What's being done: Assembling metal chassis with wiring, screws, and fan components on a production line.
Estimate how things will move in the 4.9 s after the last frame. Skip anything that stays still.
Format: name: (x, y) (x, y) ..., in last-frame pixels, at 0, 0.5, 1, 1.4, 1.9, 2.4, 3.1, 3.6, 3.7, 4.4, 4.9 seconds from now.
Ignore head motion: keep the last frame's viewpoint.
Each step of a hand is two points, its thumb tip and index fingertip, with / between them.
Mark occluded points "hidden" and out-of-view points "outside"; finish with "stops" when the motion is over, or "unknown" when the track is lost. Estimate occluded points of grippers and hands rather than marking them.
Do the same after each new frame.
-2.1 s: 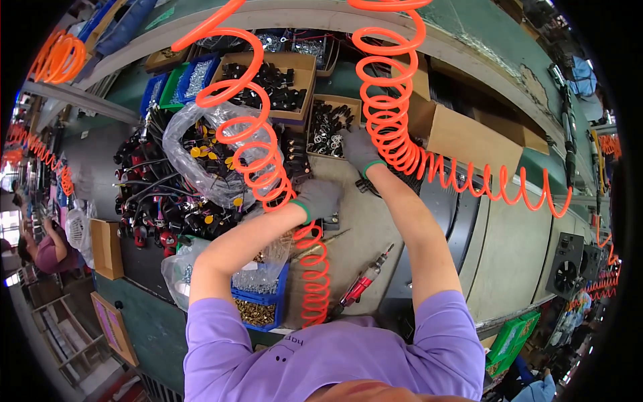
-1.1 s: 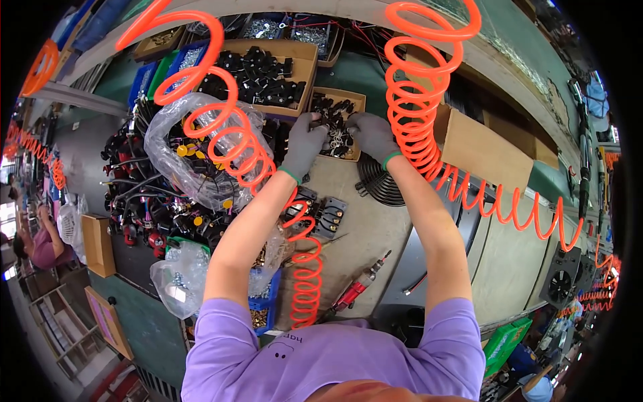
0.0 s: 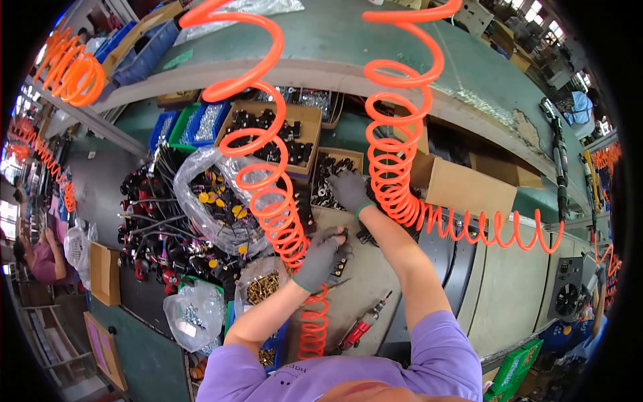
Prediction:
gray metal chassis with fan: (427, 296) (427, 296) (427, 296) (425, 298) (413, 298) (400, 306) (383, 319) (378, 325) stops
small black fuse holder: (342, 234) (352, 288) (369, 363) (374, 383) (390, 401) stops
left hand: (340, 237)/(344, 230) (348, 292)/(357, 283) (365, 367)/(372, 360) (372, 389)/(377, 378) outside/(387, 398) outside/(386, 395) outside outside outside stops
right hand: (333, 186)/(332, 180) (337, 211)/(334, 204) (507, 323)/(509, 313) (483, 353)/(480, 346) (453, 366)/(449, 359) (441, 374)/(437, 369) (415, 393)/(411, 389) (410, 398)/(407, 393) (410, 399)/(406, 395) outside/(401, 401) outside/(398, 400)

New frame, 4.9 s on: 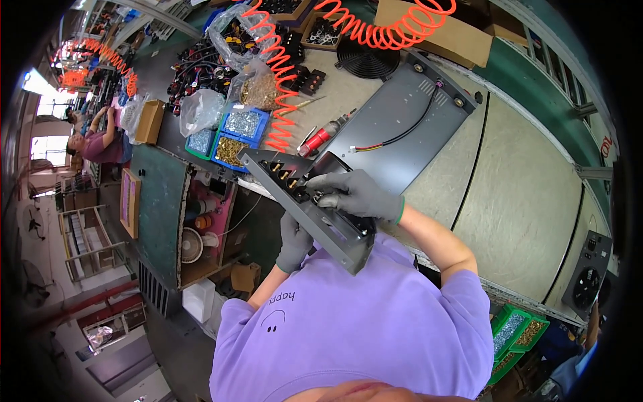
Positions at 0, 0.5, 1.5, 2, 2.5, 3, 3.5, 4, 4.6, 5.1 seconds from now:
left hand: (309, 211)/(315, 210) (311, 212)/(317, 213) (309, 212)/(315, 209) (308, 209)/(315, 201) (309, 208)/(316, 199) (309, 208)/(315, 199) (304, 209)/(309, 199) (299, 220)/(287, 199) (289, 214)/(279, 196) unknown
right hand: (323, 202)/(313, 187) (327, 202)/(316, 192) (320, 204)/(315, 196) (323, 204)/(321, 195) (329, 187)/(316, 175) (329, 179)/(315, 160) (322, 199)/(314, 170) (313, 202)/(308, 190) (306, 200)/(300, 190) (307, 201)/(298, 188)

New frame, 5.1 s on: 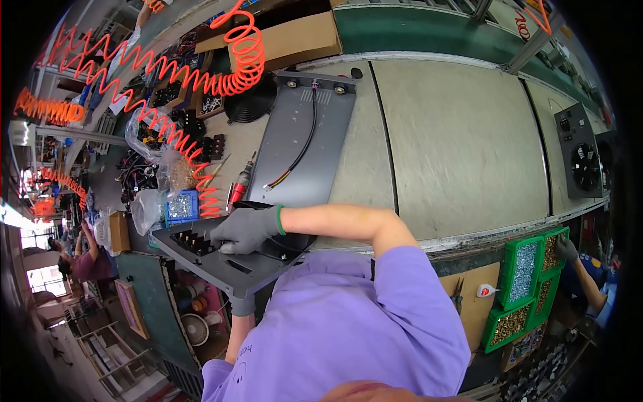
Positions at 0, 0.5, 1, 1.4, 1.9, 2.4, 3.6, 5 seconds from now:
gray metal chassis with fan: (281, 196) (273, 198) (266, 202) (264, 199) (264, 197) (271, 192) (268, 208) (275, 204)
teal-handled pliers: (458, 295) (458, 295) (458, 295) (458, 295) (458, 295) (458, 295) (458, 295) (327, 188)
right hand: (225, 250)/(219, 243) (229, 251)/(221, 244) (231, 247)/(226, 241) (230, 246)/(228, 241) (232, 247)/(228, 239) (236, 248)/(229, 242) (230, 234)/(233, 211) (350, 211)/(341, 188)

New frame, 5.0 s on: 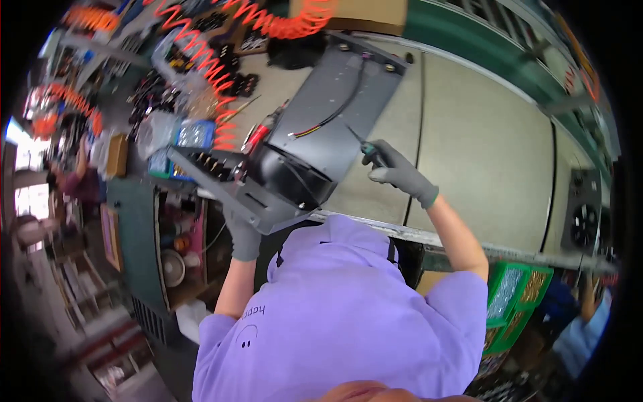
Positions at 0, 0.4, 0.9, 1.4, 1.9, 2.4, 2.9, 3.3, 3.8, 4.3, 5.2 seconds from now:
gray metal chassis with fan: (301, 153) (297, 151) (291, 155) (289, 151) (284, 146) (293, 151) stops
teal-handled pliers: (368, 149) (285, 152) (256, 149) (253, 146) (256, 149) (280, 123) (311, 131) (311, 131) (311, 131) (311, 131) (300, 121)
small black fuse holder: (238, 175) (248, 189) (246, 194) (246, 190) (242, 186) (256, 194) stops
left hand: (239, 198)/(239, 184) (251, 201)/(258, 191) (249, 196)/(258, 184) (244, 191)/(255, 175) (242, 186)/(257, 166) (260, 206)/(263, 196) (259, 201)/(262, 194) (254, 202)/(260, 194) (262, 202)/(261, 191) (254, 197)/(259, 186) (254, 196)/(258, 186)
right hand: (378, 178)/(371, 155) (319, 163)/(301, 140) (290, 145)/(260, 130) (281, 138)/(250, 129) (284, 140)/(252, 129) (302, 130)/(291, 109) (268, 163)/(255, 150) (253, 187)/(246, 180) (250, 186)/(249, 178) (276, 149)/(269, 128) (317, 137)/(294, 124)

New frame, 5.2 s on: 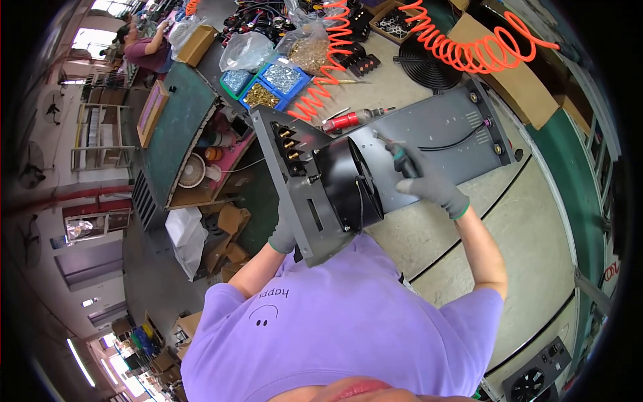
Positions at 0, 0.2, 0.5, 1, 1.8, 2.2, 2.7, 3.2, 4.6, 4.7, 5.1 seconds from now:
gray metal chassis with fan: (372, 169) (369, 169) (370, 170) (369, 171) (369, 169) (369, 170) (371, 170) (370, 170) (392, 164) stops
teal-handled pliers: (398, 154) (364, 173) (349, 165) (344, 164) (345, 164) (345, 165) (345, 165) (344, 169) (394, 351) stops
left hand: (311, 186)/(320, 177) (311, 187)/(319, 177) (314, 183)/(322, 174) (315, 184)/(324, 175) (315, 188)/(325, 179) (327, 186)/(336, 178) (313, 191)/(323, 184) (305, 189)/(314, 185) (307, 27)/(307, 24) (315, 21)/(316, 17) (331, 22)/(336, 16)
right hand: (403, 182)/(391, 151) (386, 182)/(379, 148) (376, 165)/(365, 135) (367, 163)/(355, 133) (369, 163)/(356, 135) (381, 164)/(351, 140) (382, 169)/(352, 143) (382, 175)/(354, 148) (389, 315)/(396, 327) (378, 303)/(389, 314) (333, 289)/(340, 295)

